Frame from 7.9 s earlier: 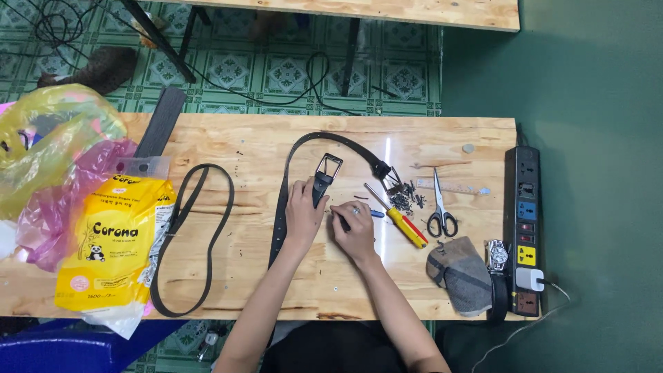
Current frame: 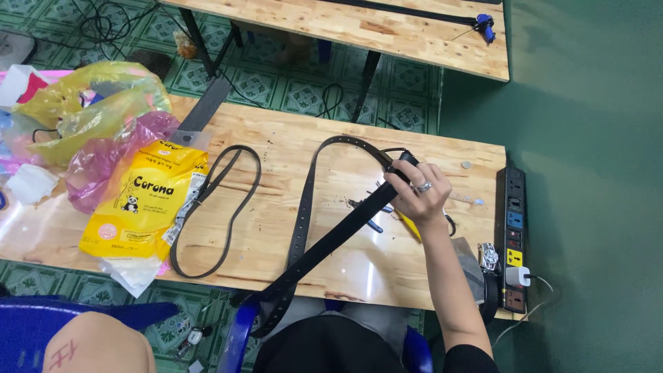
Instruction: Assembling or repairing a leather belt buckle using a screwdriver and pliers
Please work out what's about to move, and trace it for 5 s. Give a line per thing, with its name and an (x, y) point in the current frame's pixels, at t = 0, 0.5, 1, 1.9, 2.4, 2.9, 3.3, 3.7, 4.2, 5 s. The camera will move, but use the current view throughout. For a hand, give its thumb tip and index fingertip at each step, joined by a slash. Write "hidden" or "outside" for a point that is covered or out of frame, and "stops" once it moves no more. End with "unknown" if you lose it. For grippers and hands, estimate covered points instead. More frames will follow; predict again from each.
black leather belt with silver buckle: (327, 245) (337, 238) (341, 235) (313, 241) (318, 237) stops
right hand: (390, 175)/(384, 176) (396, 169)/(393, 171) (394, 176)/(390, 177) (367, 198)/(367, 189) (363, 208)/(372, 182) (366, 207)/(372, 185) (368, 207)/(371, 189) (367, 203)/(372, 192) (370, 199)/(373, 188) (370, 204)/(375, 189)

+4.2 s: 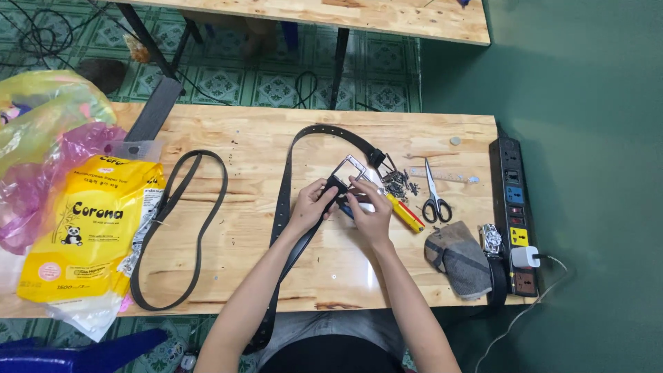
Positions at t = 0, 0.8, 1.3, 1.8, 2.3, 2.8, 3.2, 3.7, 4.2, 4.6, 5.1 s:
left hand: (337, 189)/(339, 193) (336, 191)/(340, 194) (341, 196)/(344, 199) (343, 196)/(345, 200) (344, 196)/(347, 198) (342, 195)/(347, 196) (345, 198)/(348, 200) stops
right hand: (349, 193)/(351, 180) (351, 199)/(354, 182) (355, 197)/(359, 185) (363, 191)/(372, 176) (362, 191)/(372, 170) (365, 187)/(375, 168) (366, 187)/(375, 173) stops

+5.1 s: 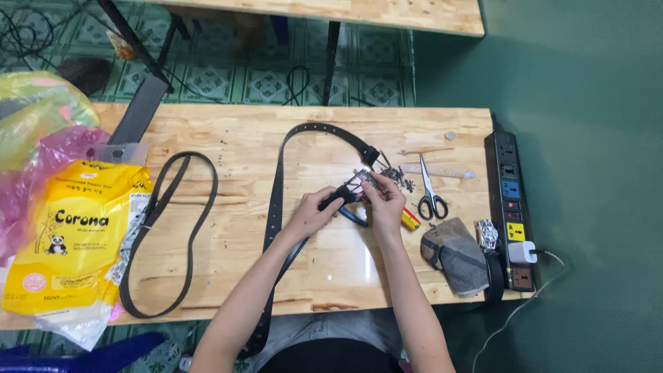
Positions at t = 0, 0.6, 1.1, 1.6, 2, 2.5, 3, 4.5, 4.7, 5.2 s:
left hand: (341, 199)/(345, 198) (340, 197)/(348, 179) (341, 199)/(347, 180) (339, 198)/(346, 181) (340, 199)/(346, 188) (339, 194)/(342, 183) (337, 191)/(339, 179) (337, 191)/(341, 178) (337, 193)/(341, 179) (337, 195)/(339, 186)
right hand: (362, 183)/(371, 171) (364, 182)/(372, 171) (364, 182)/(372, 172) (365, 182)/(371, 171) (366, 182)/(375, 171) (351, 190)/(370, 170) (349, 188)/(355, 174) (344, 197)/(350, 176) (346, 193)/(351, 177) (348, 190)/(353, 176)

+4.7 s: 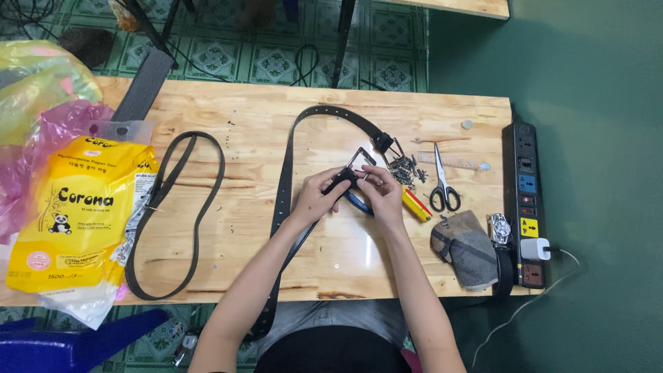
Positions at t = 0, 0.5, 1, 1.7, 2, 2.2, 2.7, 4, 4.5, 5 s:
left hand: (348, 183)/(352, 168) (348, 185)/(350, 175) (346, 184)/(349, 162) (348, 186)/(353, 166) (350, 189)/(357, 170) (351, 189)/(358, 170) (352, 192)/(357, 171) (348, 184)/(335, 159) (346, 181)/(332, 155) (348, 186)/(339, 160)
right hand: (357, 182)/(363, 166) (360, 179)/(365, 166) (365, 180)/(378, 156) (374, 174)/(385, 161) (376, 172)/(385, 161) (377, 171)/(386, 162) (379, 171)/(391, 162) (365, 179)/(374, 159) (361, 180)/(362, 167) (351, 188)/(354, 171)

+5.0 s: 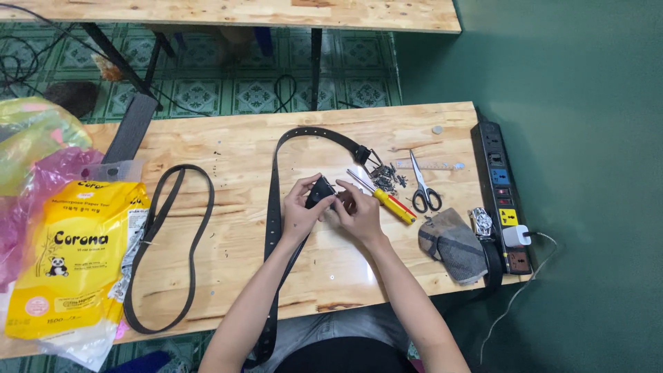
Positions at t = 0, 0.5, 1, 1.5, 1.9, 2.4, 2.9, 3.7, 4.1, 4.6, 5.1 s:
left hand: (333, 196)/(321, 173) (335, 198)/(323, 175) (331, 192)/(329, 177) (333, 195)/(330, 176) (332, 190)/(325, 176) (332, 192)/(324, 180) (334, 194)/(324, 184) (334, 192)/(331, 177) (334, 194)/(331, 177) (336, 195)/(334, 180) (336, 194)/(338, 184)
right hand: (336, 198)/(336, 181) (341, 196)/(338, 186) (354, 187)/(349, 179) (347, 197)/(342, 184) (339, 198)/(340, 201) (331, 199)/(332, 206) (352, 184)/(347, 176) (349, 188)/(352, 166) stops

